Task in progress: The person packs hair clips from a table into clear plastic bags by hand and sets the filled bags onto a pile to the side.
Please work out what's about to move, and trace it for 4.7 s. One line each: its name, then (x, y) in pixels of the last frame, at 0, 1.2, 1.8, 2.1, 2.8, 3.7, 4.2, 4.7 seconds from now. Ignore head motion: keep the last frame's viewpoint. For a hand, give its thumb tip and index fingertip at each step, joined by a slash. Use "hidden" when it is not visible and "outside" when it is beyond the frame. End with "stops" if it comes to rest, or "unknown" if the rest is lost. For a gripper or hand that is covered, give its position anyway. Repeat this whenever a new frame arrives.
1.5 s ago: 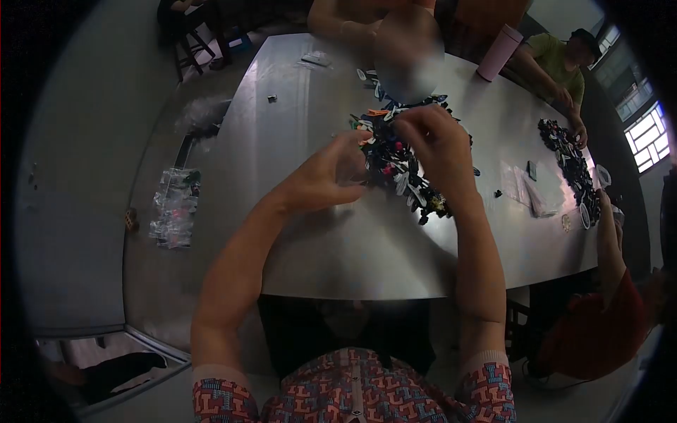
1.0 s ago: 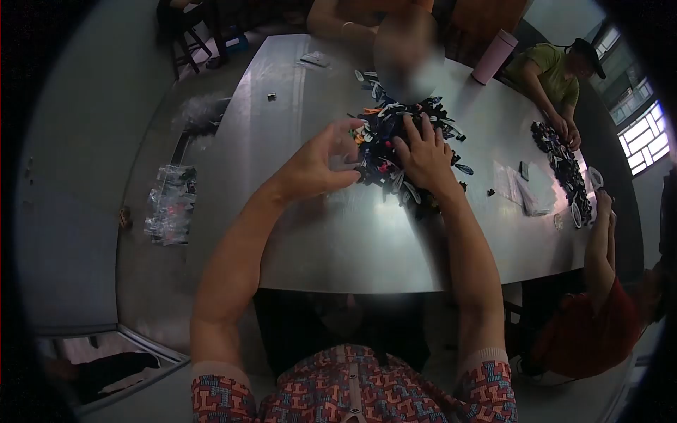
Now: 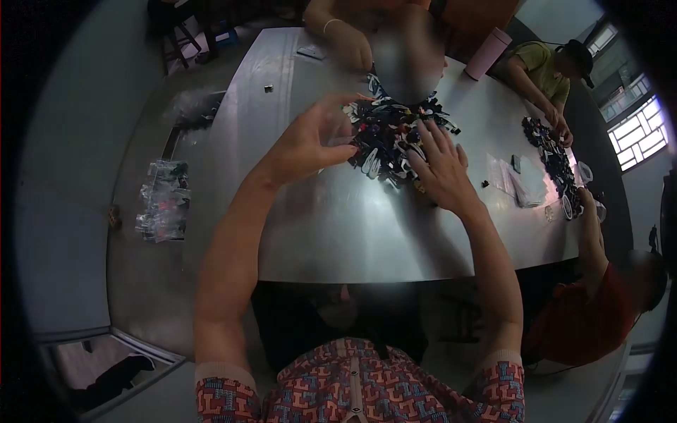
clear plastic bag: (335, 127) (349, 152) (353, 157) (353, 161) (361, 164) (361, 163) (358, 158) (358, 157)
pile of assorted hair clips: (397, 137) (385, 111) stops
left hand: (351, 155)/(358, 102) (354, 172)/(367, 128) (360, 178)/(370, 133) (355, 181)/(369, 134) (365, 184)/(373, 136) (367, 185)/(375, 136) (361, 179)/(369, 132) (361, 178)/(371, 134)
right hand: (411, 155)/(421, 123) (412, 161)/(410, 152) (403, 172)/(403, 165) (404, 176)/(403, 165) (382, 168)/(387, 155) (372, 167)/(376, 153) (397, 184)/(397, 170) (396, 177)/(394, 170)

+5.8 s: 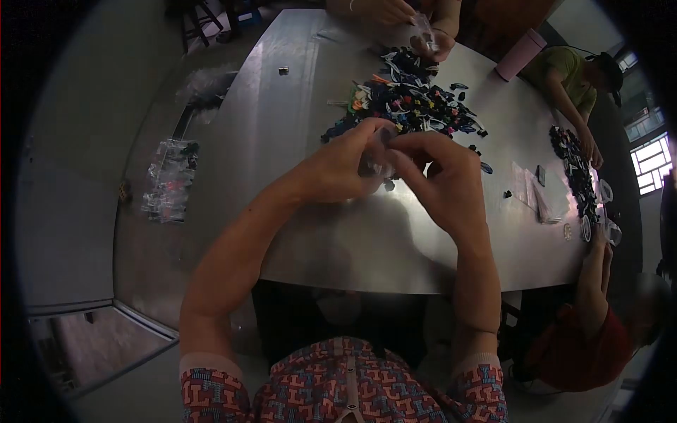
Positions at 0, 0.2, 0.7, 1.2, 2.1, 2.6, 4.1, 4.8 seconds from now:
clear plastic bag: (377, 159) (379, 157) (383, 136) (386, 135) (163, 159) hidden hidden hidden
left hand: (380, 184)/(391, 129) (380, 186)/(395, 132) (385, 162)/(396, 114) (375, 126)/(379, 117) (156, 149)/(156, 147) (190, 153)/(189, 153) (322, 143)/(311, 103) (372, 137)/(358, 100)
right hand: (397, 156)/(398, 145) (413, 141)/(410, 128) (407, 138)/(408, 137) (411, 129)/(407, 123) (350, 169)/(340, 139) (351, 170)/(339, 140) (391, 147)/(387, 127) (426, 80)/(430, 67)

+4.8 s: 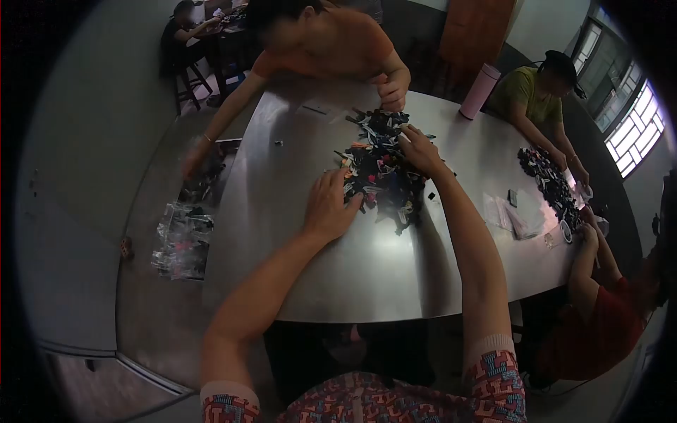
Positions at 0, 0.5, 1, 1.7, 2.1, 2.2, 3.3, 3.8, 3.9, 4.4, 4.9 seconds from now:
clear plastic bag: hidden hidden hidden hidden hidden hidden (530, 218) (528, 205) (527, 204) (494, 170) (360, 167)
pile of assorted hair clips: (385, 169) (383, 169) (390, 163) (383, 174) (376, 167) (372, 164) (383, 168) stops
left hand: (358, 196)/(344, 167) (359, 197)/(345, 168) (358, 197)/(351, 168) (346, 192)/(343, 166) (347, 192)/(343, 167) (348, 193)/(344, 167) (347, 191)/(343, 167) (347, 191)/(344, 167) (347, 192)/(344, 168) (363, 196)/(360, 173) (351, 178)/(354, 178)
right hand: (398, 139)/(400, 126) (385, 142)/(384, 130) (365, 193)/(375, 163) (432, 169)/(442, 155) (406, 187)/(414, 169) (379, 196)/(392, 173) (476, 203)/(480, 190) (524, 216)/(525, 209) (526, 215)/(528, 208) (492, 173)/(494, 161) (382, 180)/(387, 154)

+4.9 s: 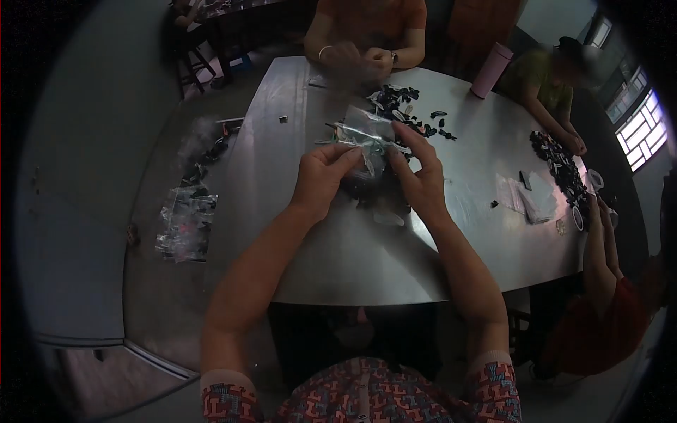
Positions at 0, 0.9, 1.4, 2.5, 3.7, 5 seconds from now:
clear plastic bag: (366, 137) (368, 146) (373, 153) (367, 159) (407, 163) (376, 166)
left hand: (357, 151)/(361, 152) (366, 160)/(359, 170) (373, 172)/(365, 169) (362, 174)/(356, 162) (384, 206)/(388, 133) (356, 172)/(359, 131)
right hand: (390, 154)/(396, 127) (374, 177)/(378, 147) (386, 168)/(387, 145) (379, 169)/(381, 138) (391, 169)/(395, 144) (377, 183)/(362, 174)

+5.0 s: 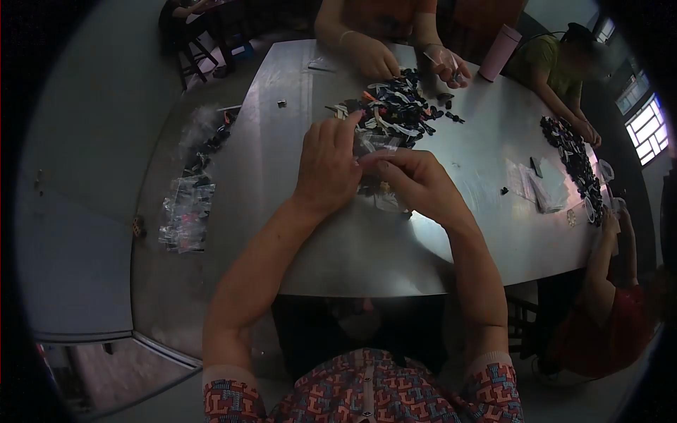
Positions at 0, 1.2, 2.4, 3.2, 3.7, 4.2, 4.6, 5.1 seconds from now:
small red hair clip: hidden (417, 150) (417, 159) (411, 156) (372, 154) hidden hidden hidden
right hand: (377, 168)/(361, 159) (421, 157)/(417, 146) (427, 161)/(427, 157) (420, 153)/(420, 149) (382, 158)/(376, 148) (414, 151)/(414, 146) (420, 156)/(420, 145) (417, 157)/(419, 154)

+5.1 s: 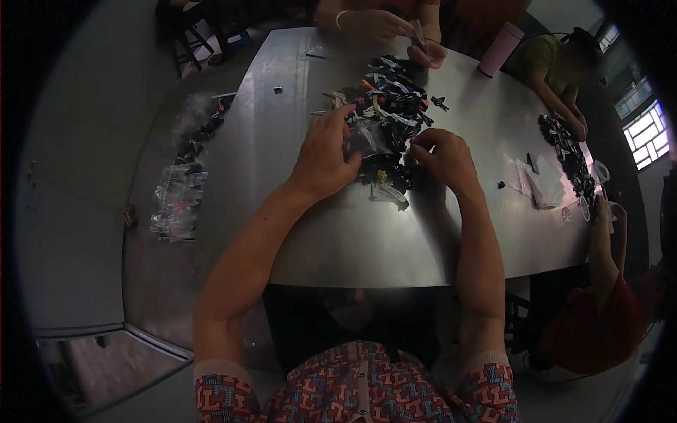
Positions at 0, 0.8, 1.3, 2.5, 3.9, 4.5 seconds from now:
clear plastic bag: (365, 140) (368, 140) (367, 144) (362, 138) (375, 152) (374, 153)
left hand: (353, 151)/(353, 108) (353, 154)/(353, 111) (359, 159)/(357, 114) (354, 151)/(350, 108) (362, 166)/(364, 119) (364, 166)/(365, 118)
right hand: (415, 146)/(418, 143) (417, 133)/(419, 129) (385, 145)/(384, 129) (396, 197)/(396, 190) (385, 152)/(386, 137) (390, 144)/(387, 135)

